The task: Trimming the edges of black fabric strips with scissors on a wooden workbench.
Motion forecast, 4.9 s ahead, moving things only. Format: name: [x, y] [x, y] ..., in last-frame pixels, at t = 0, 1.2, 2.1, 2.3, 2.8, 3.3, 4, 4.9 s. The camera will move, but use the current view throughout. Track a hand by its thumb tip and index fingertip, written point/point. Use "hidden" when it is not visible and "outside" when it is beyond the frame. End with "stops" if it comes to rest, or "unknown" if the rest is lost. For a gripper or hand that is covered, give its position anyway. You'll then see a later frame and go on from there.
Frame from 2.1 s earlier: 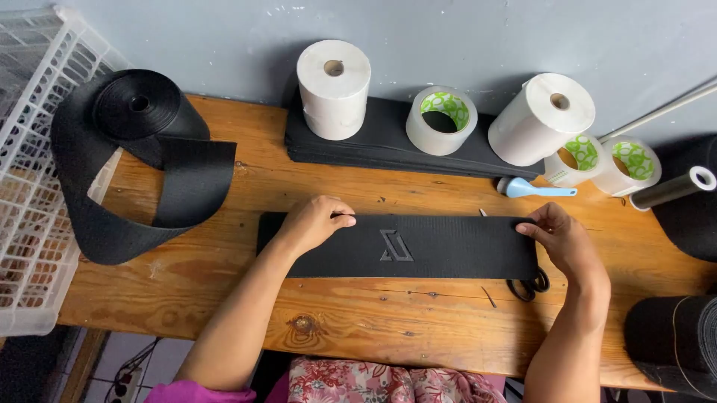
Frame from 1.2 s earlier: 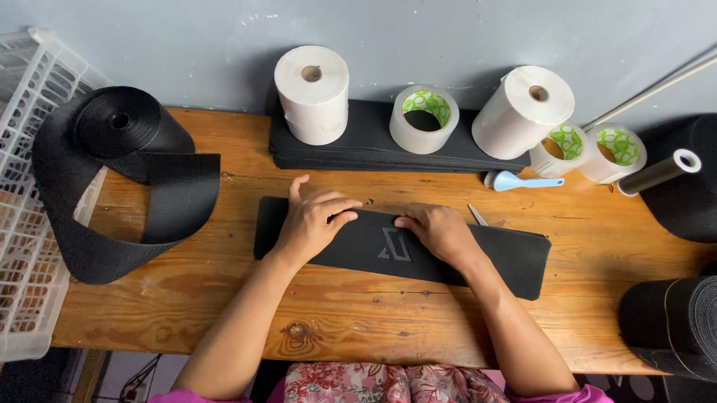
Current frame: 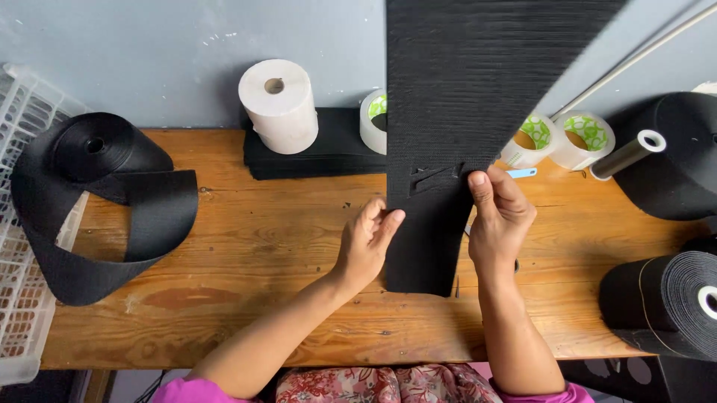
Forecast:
black fabric strip with logo: [439, 168] [340, 238] [325, 237] stops
left hand: [396, 215]/[391, 220] [298, 229]/[305, 217] [432, 252]/[421, 193] [427, 196]/[425, 180] [431, 193]/[429, 190] [429, 194]/[429, 191] [433, 201]/[433, 199] [438, 206]/[437, 203]
right hand: [481, 174]/[478, 164] [435, 208]/[435, 213] [433, 228]/[438, 234] [431, 226]/[435, 234] [435, 230]/[440, 237] [454, 222]/[444, 231] [452, 219]/[446, 223] [459, 191]/[451, 199]

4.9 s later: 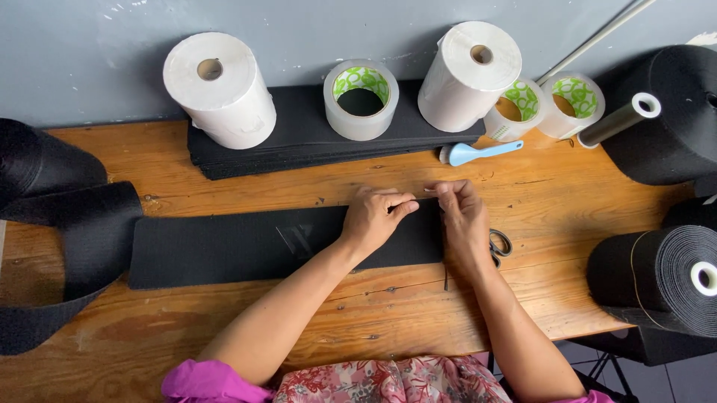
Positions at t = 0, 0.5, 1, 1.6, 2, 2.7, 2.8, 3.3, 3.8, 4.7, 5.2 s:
left hand: [419, 200]/[419, 195] [417, 201]/[419, 197] [415, 200]/[418, 195] [414, 201]/[417, 197] [413, 195]/[412, 186] [411, 192]/[408, 189] [411, 192]/[409, 188] [409, 189]/[406, 185] [411, 196]/[406, 192] [413, 203]/[411, 199] [414, 203]/[411, 200]
right hand: [441, 181]/[433, 189] [444, 187]/[439, 188] [450, 182]/[443, 190] [445, 184]/[439, 187] [429, 196]/[430, 201] [457, 193]/[441, 201] [453, 203]/[439, 215] [434, 243]/[439, 255] [432, 236]/[431, 244] [435, 210]/[433, 208] [446, 226]/[447, 216]

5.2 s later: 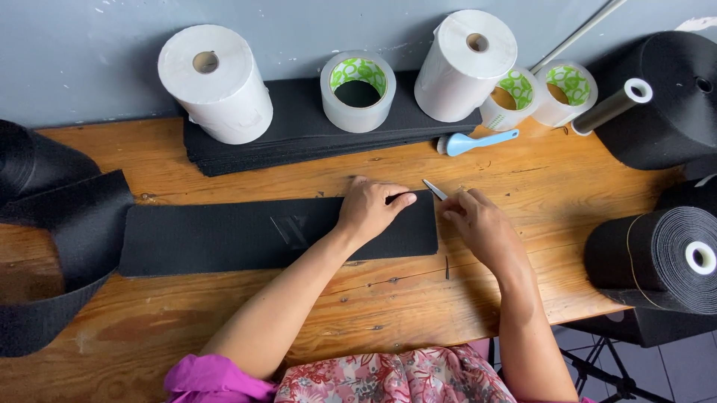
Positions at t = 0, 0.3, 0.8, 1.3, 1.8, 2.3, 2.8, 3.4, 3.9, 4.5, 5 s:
black-handled scissors: [457, 210] [464, 218] [464, 214] [468, 213] [464, 204] [476, 204] [467, 219] [456, 227] stops
left hand: [413, 193]/[410, 191] [414, 194]/[410, 191] [413, 195]/[409, 191] [412, 195]/[409, 193] [410, 195]/[409, 192] [409, 195]/[407, 191] [409, 195]/[407, 192] [412, 197]/[409, 194] [416, 201]/[414, 199] [417, 201]/[416, 201] [420, 204]/[419, 204]
right hand: [445, 216]/[446, 206] [477, 233]/[479, 219] [475, 246]/[492, 227] [477, 237]/[495, 230] [478, 224]/[474, 218] [470, 237]/[479, 230] [467, 238]/[477, 258] [461, 261]/[476, 251] [461, 248]/[469, 255] [461, 262]/[473, 254] [460, 264]/[475, 253]

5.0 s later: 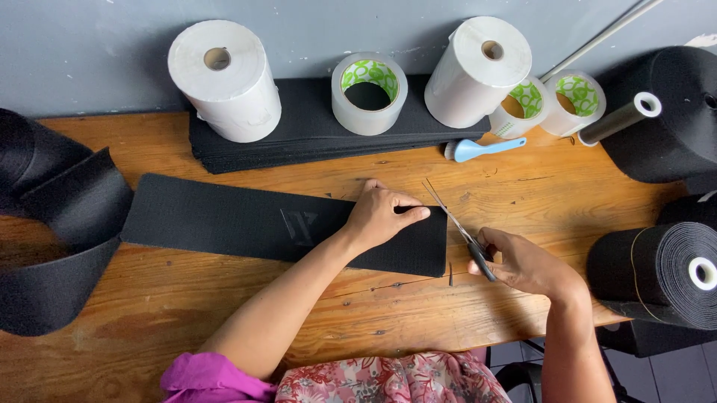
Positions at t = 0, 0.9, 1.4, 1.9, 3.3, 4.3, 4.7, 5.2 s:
black-handled scissors: [466, 236] [466, 237] [464, 237] [465, 238] [472, 235] [479, 247] stops
right hand: [466, 270]/[481, 260] [467, 268]/[481, 263] [462, 275]/[477, 262] [462, 275]/[479, 260] [475, 264]/[493, 262] [489, 272]/[491, 279] [491, 272]/[492, 274] [488, 273]/[495, 272]

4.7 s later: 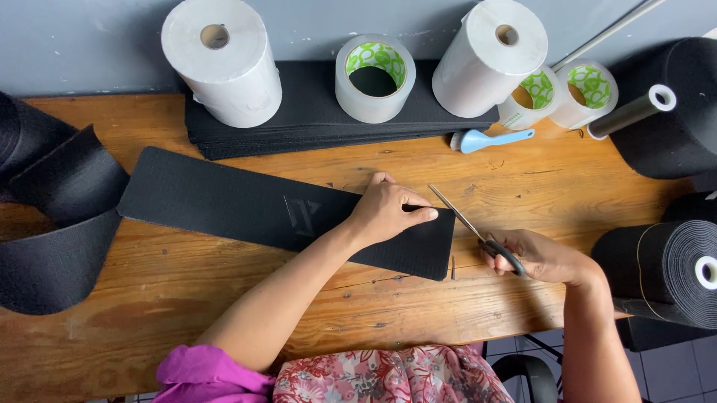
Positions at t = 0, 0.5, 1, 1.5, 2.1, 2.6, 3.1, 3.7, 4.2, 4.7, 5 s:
black fabric strip with logo: [296, 216] [294, 215] [294, 216] [294, 215] [294, 215] [295, 216] [297, 217] [295, 225] [293, 236] [281, 255] [270, 260]
black-handled scissors: [483, 240] [483, 240] [482, 240] [481, 240] [479, 236] [485, 219] [463, 214] [485, 226] stops
left hand: [437, 215]/[433, 212] [436, 215]/[432, 213] [437, 215]/[432, 214] [437, 214]/[433, 216] [436, 214]/[433, 214] [437, 213]/[432, 211] [433, 199]/[436, 197] [425, 168]/[422, 165] [412, 148]/[410, 143] [390, 150]/[384, 144] [377, 153]/[373, 145]
right hand: [494, 267]/[496, 269] [493, 268]/[498, 267] [493, 266]/[502, 266] [491, 268]/[505, 264] [488, 263]/[510, 259] [494, 242]/[520, 234] [469, 231]/[486, 215] [427, 239]/[434, 243] [434, 205]/[437, 217] [429, 193]/[436, 205] [414, 199]/[423, 208]

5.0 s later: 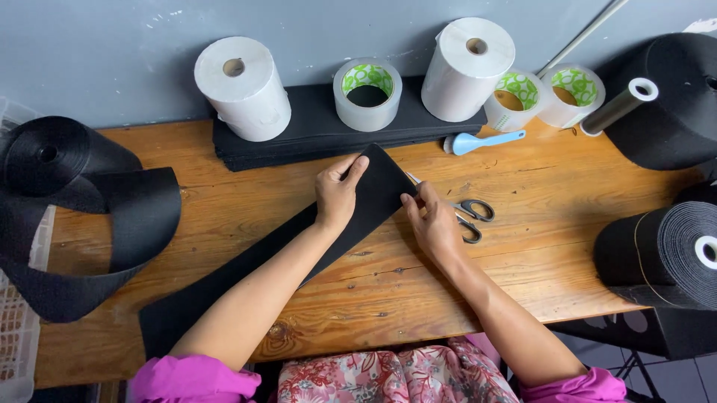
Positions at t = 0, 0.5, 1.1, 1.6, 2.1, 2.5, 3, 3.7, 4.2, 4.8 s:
black fabric strip with logo: [278, 253] [284, 255] [312, 266] [331, 268] [338, 261] [322, 286] [325, 283] [322, 281] [326, 265] [337, 260]
left hand: [367, 154]/[365, 149] [369, 163]/[365, 157] [307, 346]/[325, 310] [422, 184]/[428, 156] [345, 274]/[354, 246] [418, 198]/[427, 169] [413, 188]/[409, 180] [412, 184]/[406, 181] [373, 195]/[363, 140] [383, 191]/[364, 146]
right hand: [407, 197]/[417, 205] [409, 192]/[418, 203] [417, 187]/[435, 202] [422, 185]/[434, 193] [429, 181]/[434, 190] [410, 204]/[416, 201] [407, 197]/[415, 199] [402, 195]/[413, 200] [422, 184]/[432, 194] [429, 171]/[436, 179]

